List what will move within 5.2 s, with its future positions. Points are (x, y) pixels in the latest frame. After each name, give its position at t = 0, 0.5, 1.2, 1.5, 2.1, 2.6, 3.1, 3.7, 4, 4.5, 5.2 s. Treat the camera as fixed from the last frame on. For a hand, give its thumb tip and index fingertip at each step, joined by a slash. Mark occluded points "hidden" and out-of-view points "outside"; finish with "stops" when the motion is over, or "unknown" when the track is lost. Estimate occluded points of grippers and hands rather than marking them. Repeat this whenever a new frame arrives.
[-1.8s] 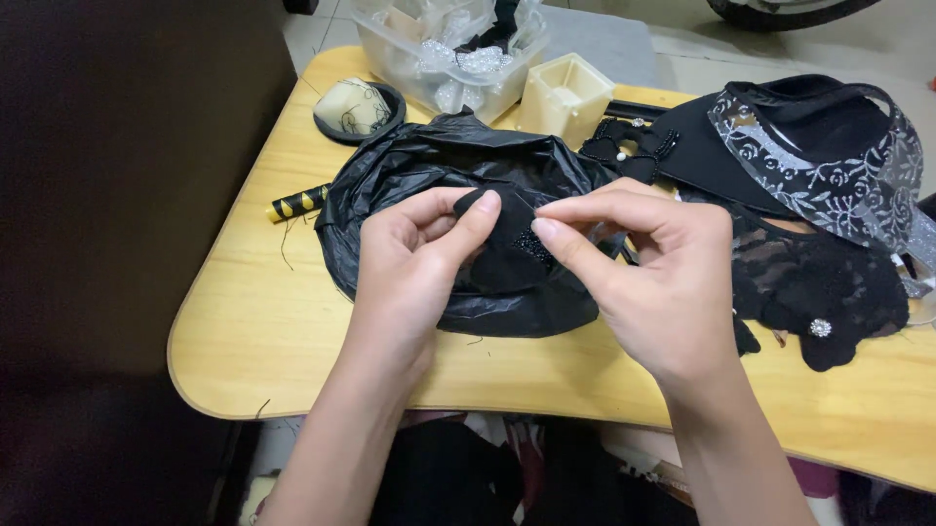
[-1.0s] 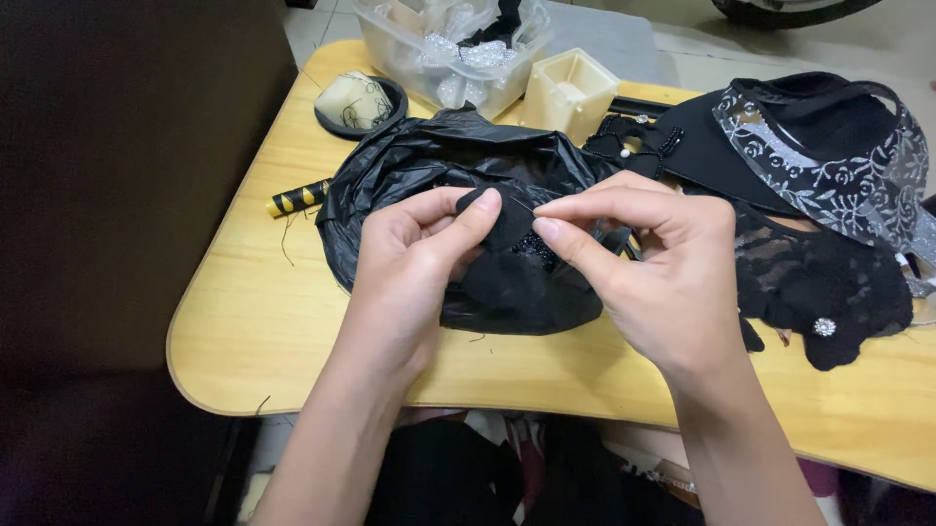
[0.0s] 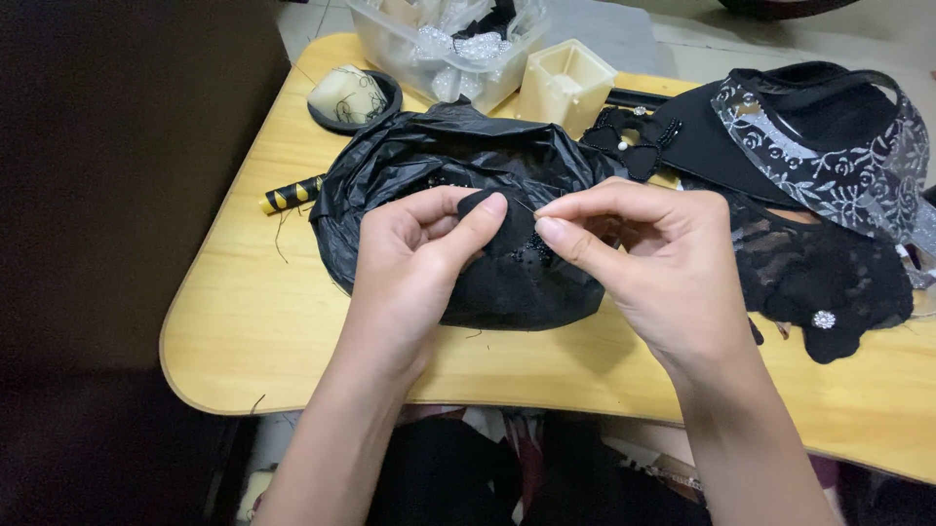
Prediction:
black fabric bow piece: (505, 254) (502, 252) (503, 252) (503, 253) (504, 255) (517, 267) (525, 261) (502, 241) (508, 246) stops
left hand: (504, 204)/(508, 217) (502, 199)/(506, 216) (503, 199)/(510, 212) (500, 200)/(507, 214) (503, 203)/(510, 219) (527, 228)/(529, 229) (522, 225)/(522, 226) (495, 194)/(498, 199) (505, 196)/(506, 204) stops
right hand: (540, 226)/(541, 219) (542, 222)/(543, 216) (545, 221)/(545, 213) (543, 222)/(545, 216) (539, 229)/(541, 220) (534, 231)/(556, 211) (543, 148)/(552, 160) (530, 220)/(528, 199) (531, 214)/(543, 217) (541, 215)/(545, 213) (537, 224)/(540, 227)

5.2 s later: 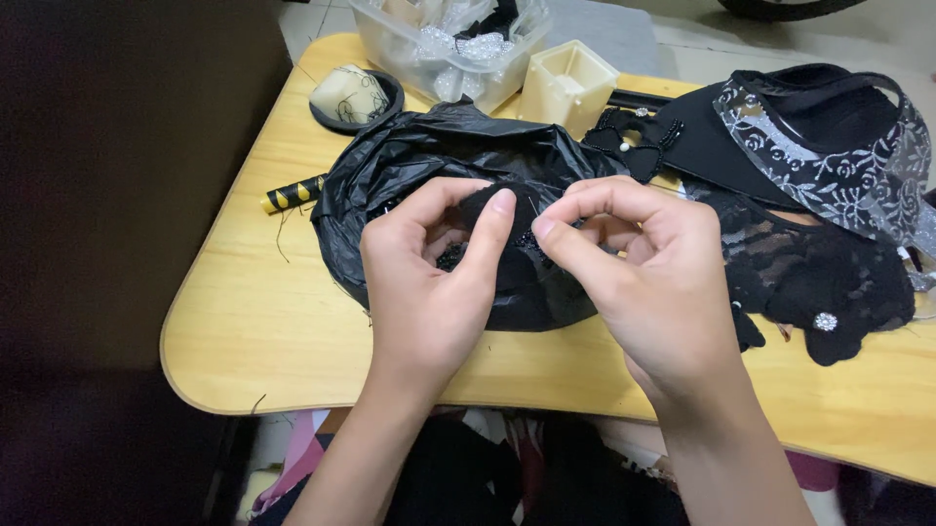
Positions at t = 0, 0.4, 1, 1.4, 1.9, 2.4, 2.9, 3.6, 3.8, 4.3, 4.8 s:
black fabric bow piece: (515, 248) (521, 253) (530, 252) (544, 264) (538, 264) (516, 254) (525, 263) (512, 265) (501, 252) (496, 241) (508, 234)
sewing needle: (535, 207) hidden hidden hidden (657, 160) (633, 164) (609, 183) (602, 168) (574, 161) hidden hidden
left hand: (506, 196)/(506, 206) (515, 201)/(516, 207) (526, 208)/(525, 210) (554, 229)/(556, 228) (545, 226)/(542, 231) (511, 210)/(518, 219) (527, 217)/(528, 203) (545, 251)/(544, 246) (553, 252)/(540, 257) (508, 209)/(512, 217) (473, 160)/(479, 195)
right hand: (540, 225)/(542, 228) (542, 219)/(546, 217) (542, 217)/(547, 220) (569, 230)/(558, 206) (661, 153)/(667, 149) (660, 126)/(645, 140) (629, 151)/(617, 162) (627, 145)/(612, 154) (596, 148)/(583, 149) (627, 209)/(634, 196) (719, 154)/(706, 151)

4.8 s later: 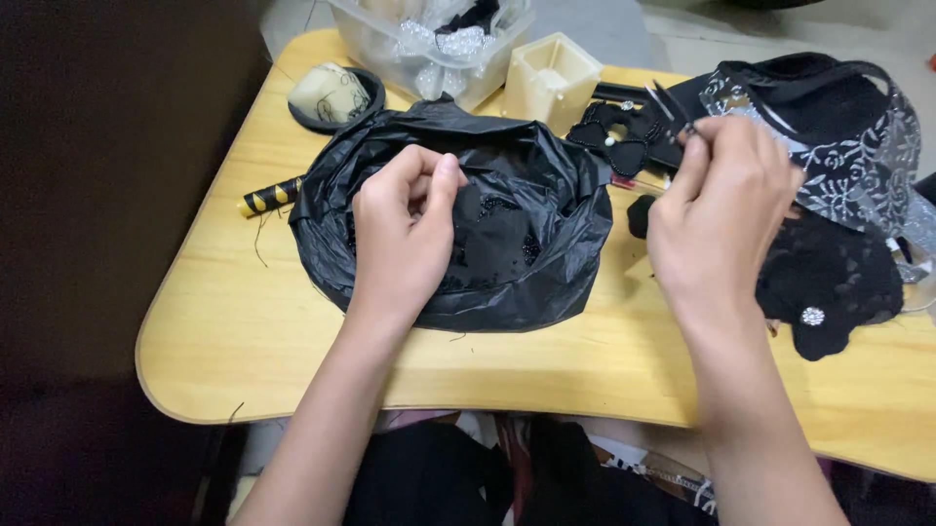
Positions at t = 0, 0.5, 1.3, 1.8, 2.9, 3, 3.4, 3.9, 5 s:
black fabric bow piece: (488, 234) (498, 259) (494, 286) (490, 299) (487, 271) (489, 272) (482, 249) (485, 212) (485, 212)
black thread snips: (674, 117) (541, 219) (524, 226) (524, 233) (513, 226) (515, 226) (566, 200) hidden (640, 241)
left hand: (451, 158)/(459, 194) (479, 164)/(485, 192) (505, 184)/(503, 209) (512, 194)/(510, 217) (490, 167)/(499, 188) (487, 163)/(495, 183) (464, 161)/(478, 178) (468, 158)/(465, 168) (457, 144)/(462, 169)
right hand: (704, 149)/(691, 146) (534, 161)/(533, 229) (531, 211)/(533, 280) (531, 212)/(527, 281) (510, 204)/(529, 268) (509, 202)/(528, 266) (556, 147)/(542, 227) (622, 181)/(630, 176) (479, 219)/(465, 230)

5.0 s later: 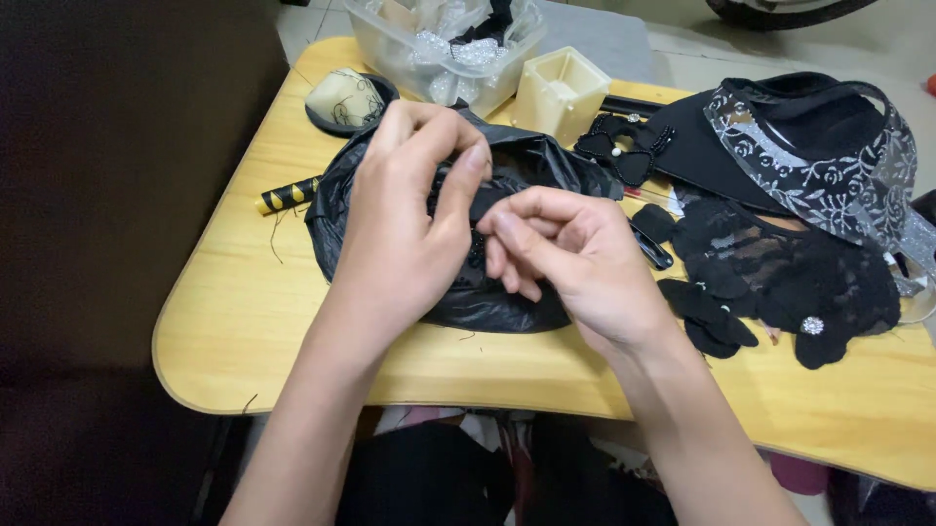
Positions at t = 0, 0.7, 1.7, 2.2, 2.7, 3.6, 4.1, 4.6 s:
sewing needle: hidden hidden hidden hidden (505, 184) (529, 186) (534, 187) hidden
left hand: (475, 149)/(478, 172) (528, 195)/(523, 202) (544, 215)/(559, 199) (508, 183)/(509, 179) (514, 195)/(513, 165) (536, 194)/(533, 175) (535, 195)/(535, 175) (534, 208)/(543, 200)
right hand: (492, 221)/(478, 231) (543, 207)/(524, 241) (560, 198)/(540, 259) (621, 179)/(613, 167) (659, 88)/(663, 91) (538, 183)/(537, 198) (547, 190)/(540, 205) (544, 200)/(540, 219)

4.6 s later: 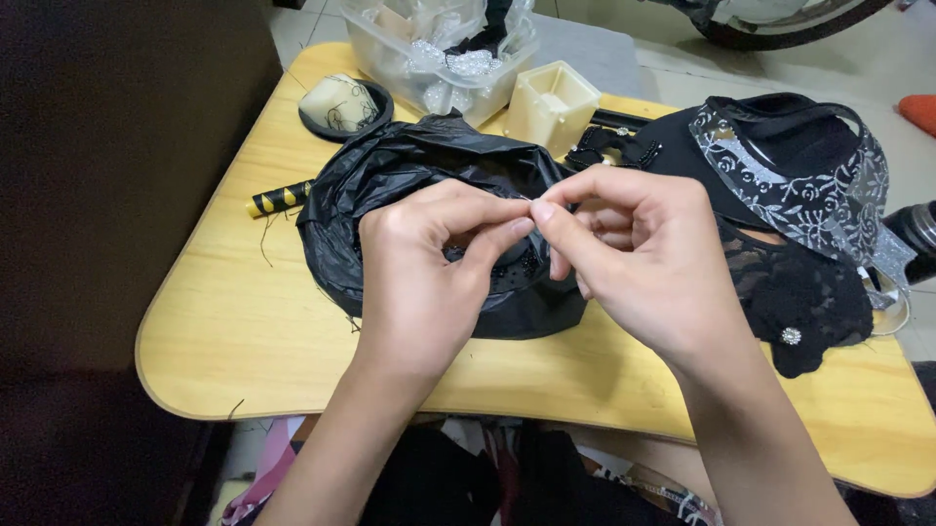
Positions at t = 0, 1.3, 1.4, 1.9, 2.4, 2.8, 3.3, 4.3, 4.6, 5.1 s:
yellow spool of black thread: (279, 199) (280, 198) (287, 211) (301, 123) (518, 195) (615, 174) (668, 167) hidden hidden hidden
red and clear needle threader: hidden hidden hidden hidden hidden hidden hidden (563, 178) (525, 189) (617, 139)
left hand: (527, 217)/(536, 209) (286, 210)/(262, 182) (263, 198)/(268, 202) (304, 158)/(292, 144) (486, 239)/(478, 198) (373, 209)/(391, 215) (210, 188)/(218, 190) (420, 189)/(426, 197) (445, 187)/(447, 200) (290, 243)/(336, 191)
right hand: (536, 209)/(533, 227) (528, 222)/(526, 187) (523, 219)/(520, 194) (514, 196)/(492, 203) (551, 179)/(540, 179) (655, 153)/(632, 156) (711, 146)/(683, 166) (500, 175)/(494, 167) (477, 201)/(481, 216) (587, 161)/(583, 166)

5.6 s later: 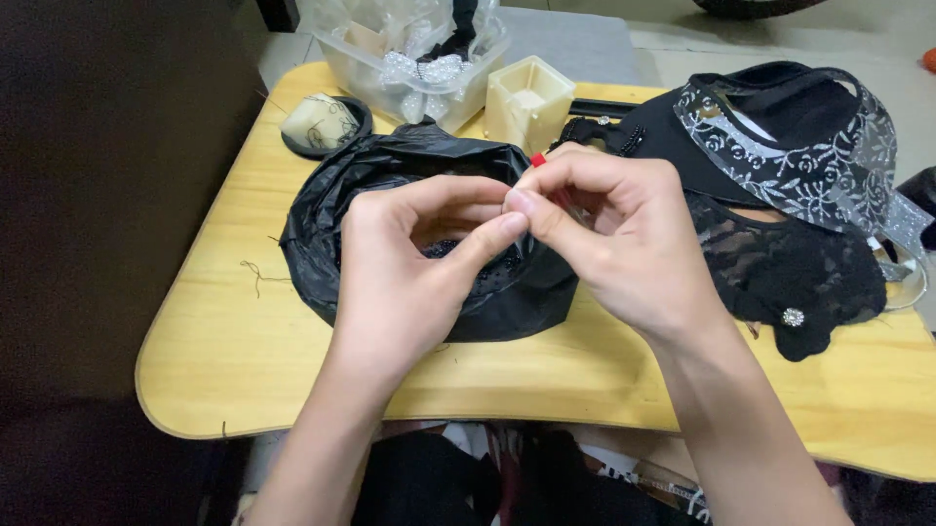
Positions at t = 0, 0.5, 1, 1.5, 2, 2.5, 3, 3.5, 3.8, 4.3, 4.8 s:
sewing needle: hidden hidden hidden hidden hidden (440, 182) (455, 198) (463, 200) (463, 201) (465, 202) hidden
red and clear needle threader: (550, 175) (564, 186) (555, 199) (561, 214) (552, 236) (525, 206) (507, 214) (523, 222) (522, 221) (522, 227) (524, 246)
left hand: (526, 217)/(520, 199) (494, 234)/(497, 239) (411, 182)/(427, 152) (360, 164)/(349, 131) (343, 153)/(310, 138) (432, 197)/(387, 154) (455, 204)/(397, 143) (458, 202)/(395, 143) (457, 203)/(397, 144) (460, 205)/(404, 140) (438, 184)/(376, 125)
right hand: (514, 198)/(514, 210) (525, 209)/(535, 231) (510, 213)/(516, 233) (519, 228)/(522, 249) (514, 252)/(523, 273) (518, 206)/(524, 183) (483, 214)/(498, 210) (485, 223)/(500, 218) (485, 221)/(501, 218) (483, 226)/(498, 220) (482, 246)/(494, 245)

